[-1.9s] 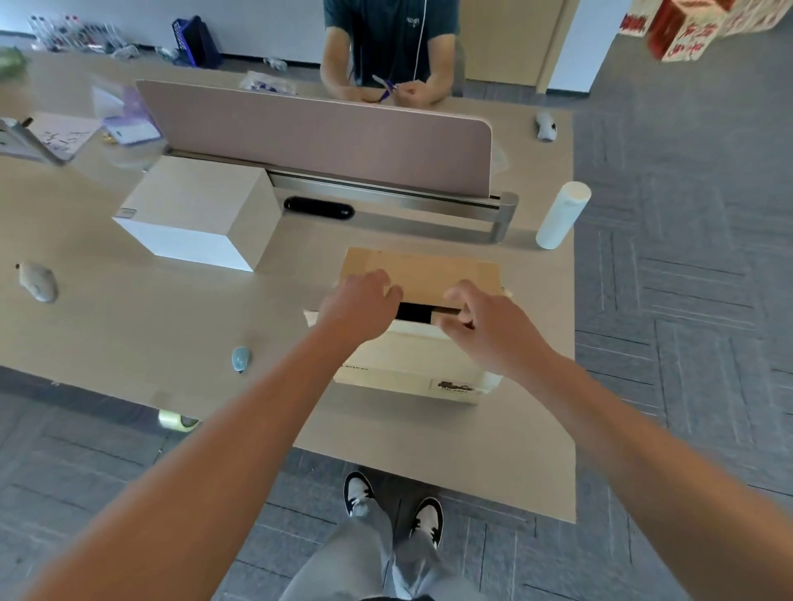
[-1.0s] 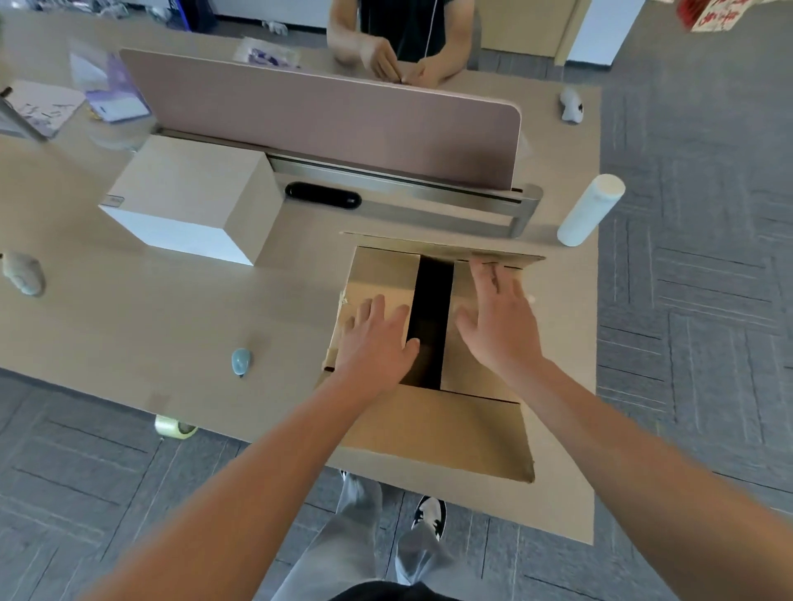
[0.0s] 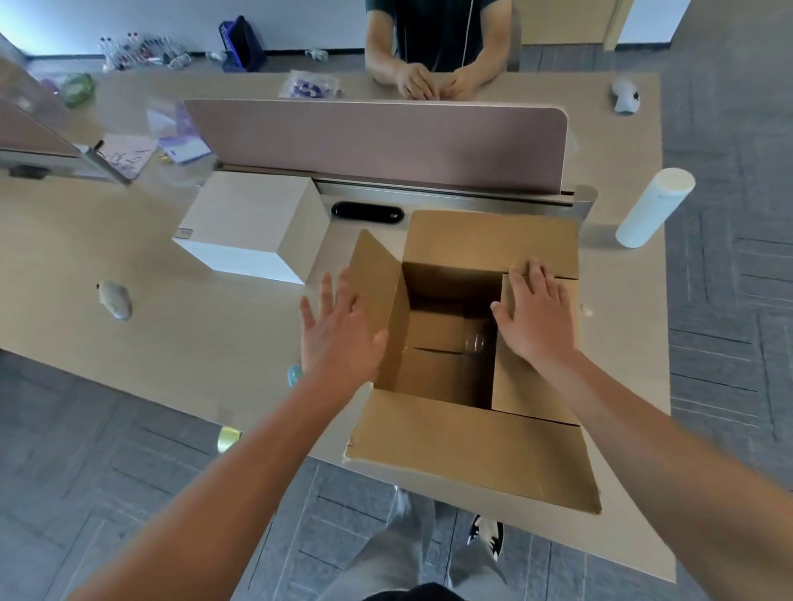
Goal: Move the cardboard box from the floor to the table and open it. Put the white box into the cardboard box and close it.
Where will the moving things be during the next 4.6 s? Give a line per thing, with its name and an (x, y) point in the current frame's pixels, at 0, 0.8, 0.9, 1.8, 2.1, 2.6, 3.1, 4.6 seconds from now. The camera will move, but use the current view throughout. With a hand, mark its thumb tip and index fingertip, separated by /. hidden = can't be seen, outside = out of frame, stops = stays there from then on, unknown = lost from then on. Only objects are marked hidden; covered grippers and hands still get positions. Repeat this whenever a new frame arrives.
brown cardboard box: (465, 353) (460, 353) (463, 348) (475, 341) (478, 338) (473, 405) stops
white box: (254, 226) (254, 226) (254, 226) (254, 226) (254, 226) (254, 226) (254, 226) (246, 259)
left hand: (381, 326)/(360, 296) (417, 367)/(370, 335) (417, 368)/(369, 336) (429, 363)/(376, 324) (400, 365)/(368, 333) (264, 340)/(244, 314) (183, 286)/(172, 269) (215, 268)/(185, 249)
right hand: (496, 300)/(516, 270) (476, 357)/(499, 352) (497, 349)/(517, 332) (528, 383)/(588, 355) (529, 384)/(584, 348) (341, 344)/(365, 297) (240, 289)/(264, 253) (244, 256)/(275, 220)

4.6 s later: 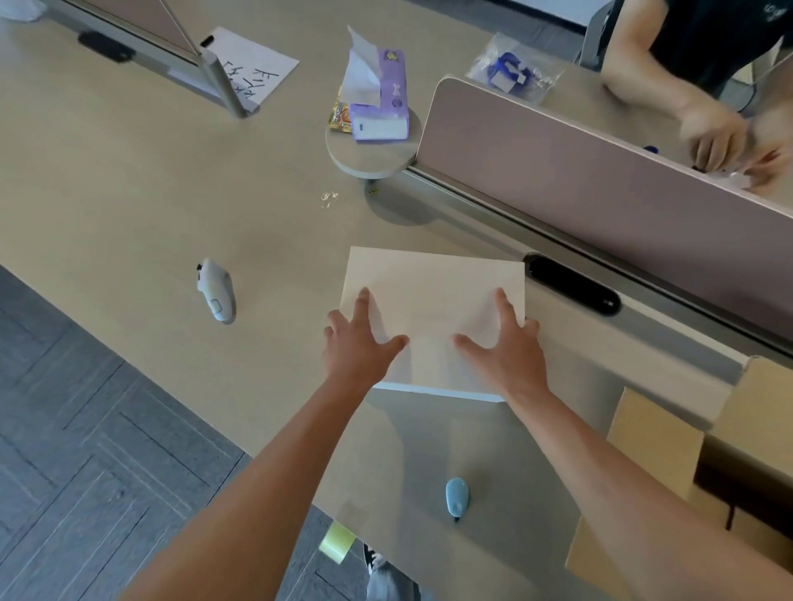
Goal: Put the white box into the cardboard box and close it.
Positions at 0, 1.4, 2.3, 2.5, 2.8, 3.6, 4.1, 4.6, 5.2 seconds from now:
brown cardboard box: (712, 477) (712, 477) (712, 477) (712, 477) (712, 477) (712, 477) (712, 477) (712, 477) (658, 492)
white box: (434, 322) outside outside outside outside outside outside outside outside
left hand: (404, 336)/(361, 288) outside outside/(789, 539) outside/(767, 538) outside/(758, 547) outside/(750, 555) outside/(786, 596) outside/(787, 594) outside
right hand: (453, 336)/(501, 291) outside outside outside outside outside outside outside outside

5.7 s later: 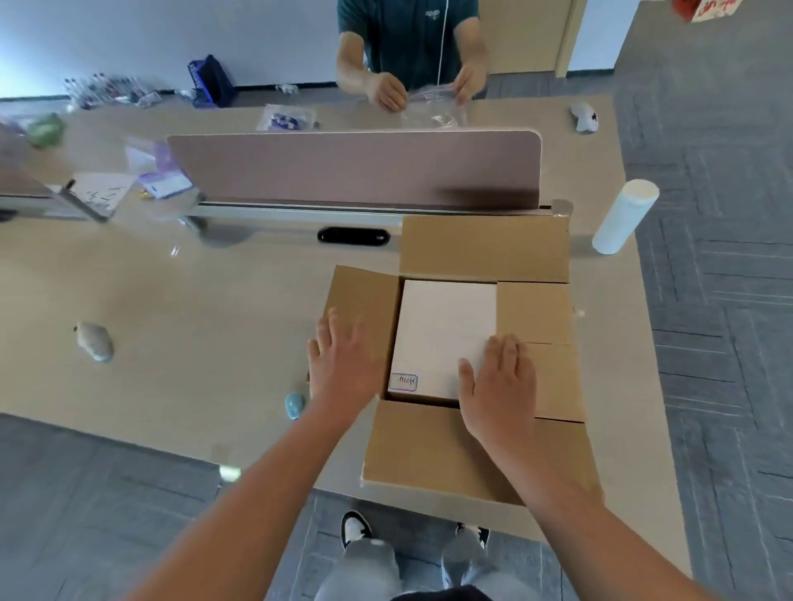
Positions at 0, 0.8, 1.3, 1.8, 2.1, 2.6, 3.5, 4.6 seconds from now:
brown cardboard box: (471, 353) (472, 353) (474, 348) (471, 333) (474, 336) (469, 333) (466, 342) (487, 339)
left hand: (375, 357)/(356, 317) (473, 380)/(476, 332) (506, 397)/(502, 376) (471, 286)/(459, 277) (472, 364)/(452, 331) (476, 366)/(445, 331) (474, 371)/(436, 341) (423, 375)/(403, 337)
right hand: (470, 360)/(498, 346) (518, 433)/(530, 412) (571, 476)/(609, 456) (526, 373)/(541, 350) (524, 384)/(535, 358) (546, 298)/(566, 272) (537, 334)/(552, 310) (492, 360)/(510, 331)

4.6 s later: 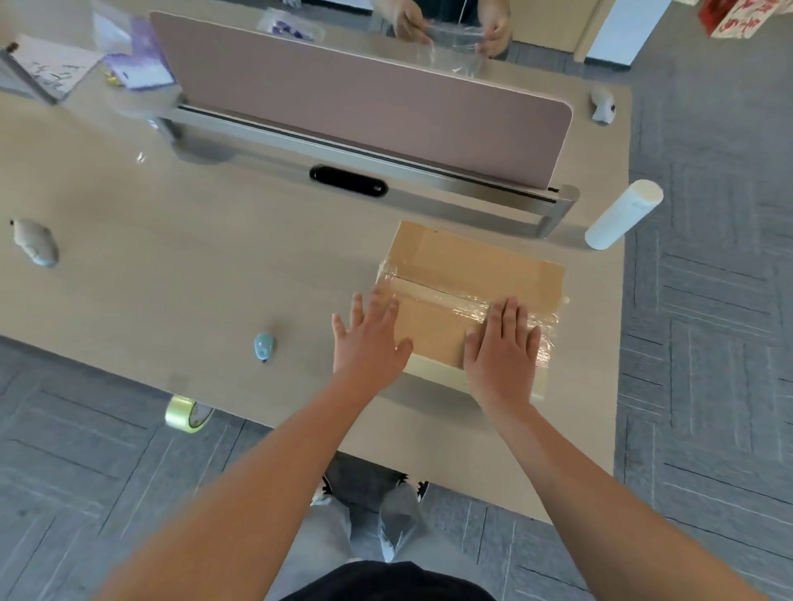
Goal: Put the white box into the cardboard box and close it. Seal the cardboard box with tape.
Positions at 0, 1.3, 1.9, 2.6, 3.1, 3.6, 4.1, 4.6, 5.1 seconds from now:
roll of clear yellowish tape: (188, 414) (188, 414) (188, 402) (165, 434) (163, 440) (158, 441) (145, 442) (125, 416) (191, 369)
small light-blue cutter: (264, 347) (264, 347) (264, 347) (249, 347) (250, 353) (254, 372) (251, 364) (214, 363) (278, 336)
left hand: (409, 335)/(393, 295) (177, 420)/(163, 410) (180, 410)/(176, 396) (162, 420)/(171, 404) (162, 420)/(169, 404) (158, 421)/(167, 404) (147, 415)/(159, 402) (119, 417)/(140, 389) (199, 385)/(205, 327)
right hand: (478, 331)/(500, 306) (226, 368)/(243, 356) (215, 373)/(224, 347) (216, 368)/(217, 354) (220, 372)/(217, 356) (246, 380)/(234, 378) (213, 391)/(224, 375) (146, 399)/(182, 371) (231, 346)/(235, 353)

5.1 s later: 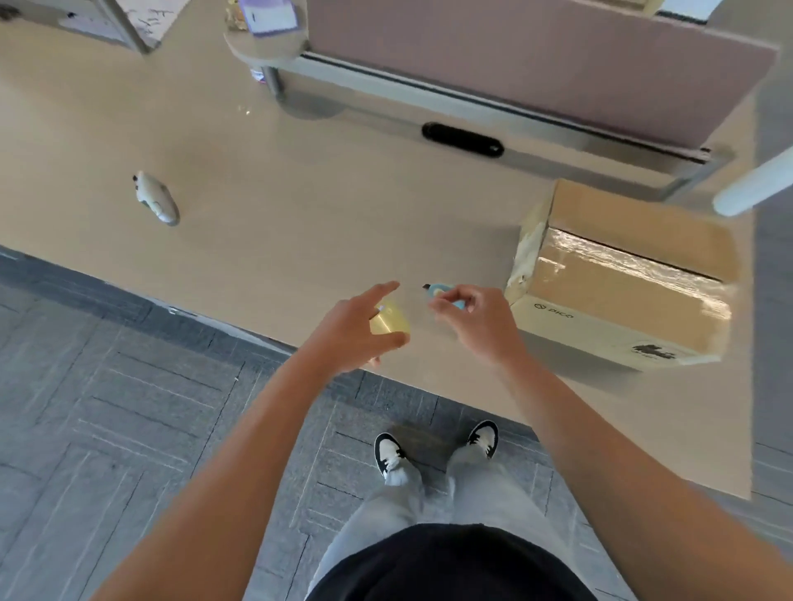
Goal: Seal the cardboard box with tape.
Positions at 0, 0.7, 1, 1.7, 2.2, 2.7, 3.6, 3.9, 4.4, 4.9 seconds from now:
brown cardboard box: (626, 275) (626, 275) (626, 275) (626, 275) (626, 275) (626, 275) (626, 275) (626, 275) (626, 275) (593, 283)
roll of clear yellowish tape: (388, 322) (716, 285) (705, 259) (679, 244) (675, 244) (676, 246) (669, 243) (673, 239) (673, 238) (626, 222)
small light-blue cutter: (446, 294) outside outside (791, 298) (784, 301) (758, 309) (766, 293) (767, 291) (746, 253) (746, 253)
left hand: (406, 337)/(401, 281) (721, 311)/(726, 268) (721, 280)/(712, 244) (691, 259)/(686, 233) (684, 260)/(678, 234) (701, 266)/(681, 232) (699, 227)/(668, 221) (701, 220)/(665, 225) (696, 224)/(664, 227) (636, 220)/(637, 207)
right hand: (431, 301)/(434, 307) (768, 295)/(752, 307) outside/(792, 319) (766, 301)/(754, 326) (747, 304)/(757, 330) (724, 302)/(716, 314) (730, 284)/(725, 314) (716, 284)/(721, 301) (678, 273)/(708, 268) (679, 272)/(708, 266)

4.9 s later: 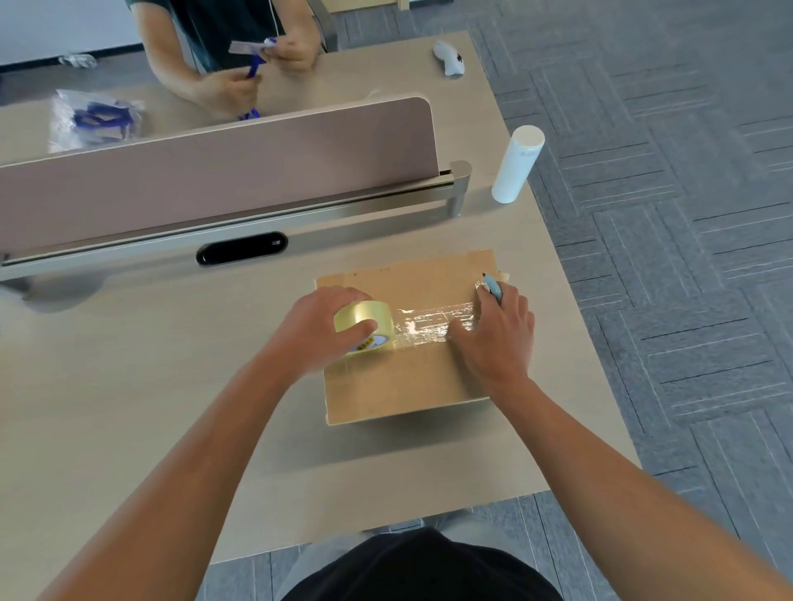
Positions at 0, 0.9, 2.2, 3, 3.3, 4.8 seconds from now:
roll of clear yellowish tape: (364, 326) (367, 326) (332, 331) (291, 339) (291, 337) (271, 352)
small light-blue cutter: (492, 286) (456, 287) (435, 289) (386, 291) (397, 289) (363, 311)
left hand: (370, 322)/(370, 302) (372, 344)/(365, 298) (349, 346)/(339, 309) (296, 354)/(299, 319) (299, 355)/(302, 325) (271, 361)/(282, 334)
right hand: (456, 321)/(480, 298) (414, 325)/(447, 295) (389, 330)/(427, 297) (336, 334)/(384, 297) (352, 327)/(396, 288) (305, 337)/(371, 310)

